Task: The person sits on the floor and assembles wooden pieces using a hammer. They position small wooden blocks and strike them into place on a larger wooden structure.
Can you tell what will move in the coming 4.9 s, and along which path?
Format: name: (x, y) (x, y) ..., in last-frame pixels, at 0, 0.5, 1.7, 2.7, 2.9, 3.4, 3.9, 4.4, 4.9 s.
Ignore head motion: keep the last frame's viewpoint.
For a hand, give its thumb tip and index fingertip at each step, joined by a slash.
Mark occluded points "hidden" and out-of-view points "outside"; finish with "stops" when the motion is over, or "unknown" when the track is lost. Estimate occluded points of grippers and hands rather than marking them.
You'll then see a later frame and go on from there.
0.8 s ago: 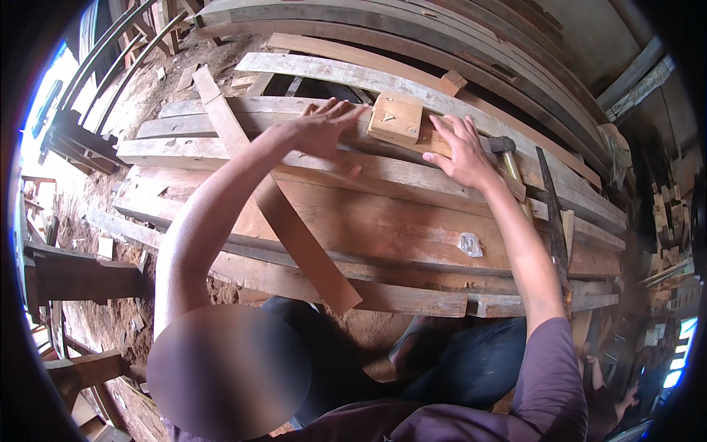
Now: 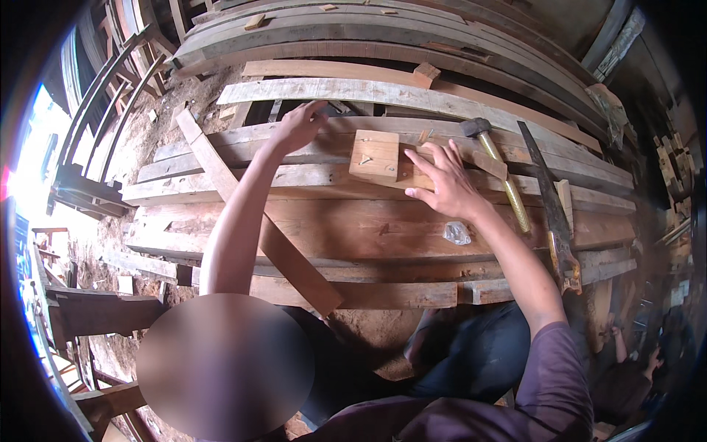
nailed wooden block assembly: (387, 160) (389, 166) (439, 209) (412, 201) (405, 200) (405, 196) (370, 153) (370, 156) (376, 157)
short thin wooden strip: (473, 157) (473, 157) (473, 157) (473, 157) (473, 157) (473, 157) (473, 157) (473, 157) (459, 148)
left hand: (328, 114)/(326, 105) (368, 140)/(355, 143) (445, 232)/(425, 184) (384, 168)/(384, 174) (371, 162)/(377, 166) (358, 152)/(372, 161) (338, 120)/(320, 128) (365, 165)/(345, 126) (367, 181)/(357, 132)
right hand: (410, 191)/(408, 150) (417, 194)/(410, 149) (448, 231)/(447, 180) (435, 237)/(439, 159) (458, 180)/(456, 174) (464, 166)/(459, 184) (394, 182)/(405, 133) (395, 179)/(393, 147) (421, 135)/(426, 124)

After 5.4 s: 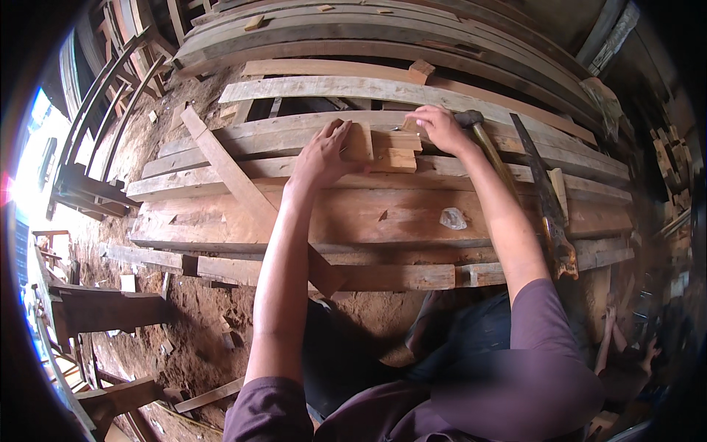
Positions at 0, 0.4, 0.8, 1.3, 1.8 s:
small metal nail: (397, 129) (394, 128) (370, 120) (360, 121) (359, 124)
left hand: (367, 169)/(347, 119) (364, 171)/(347, 121) (347, 126)/(341, 109) (354, 130)/(354, 122) (357, 129)/(349, 125)
right hand: (413, 122)/(405, 117) (396, 131)/(393, 128) (376, 119)/(373, 114) (362, 121)/(358, 117) (360, 114)/(361, 91)

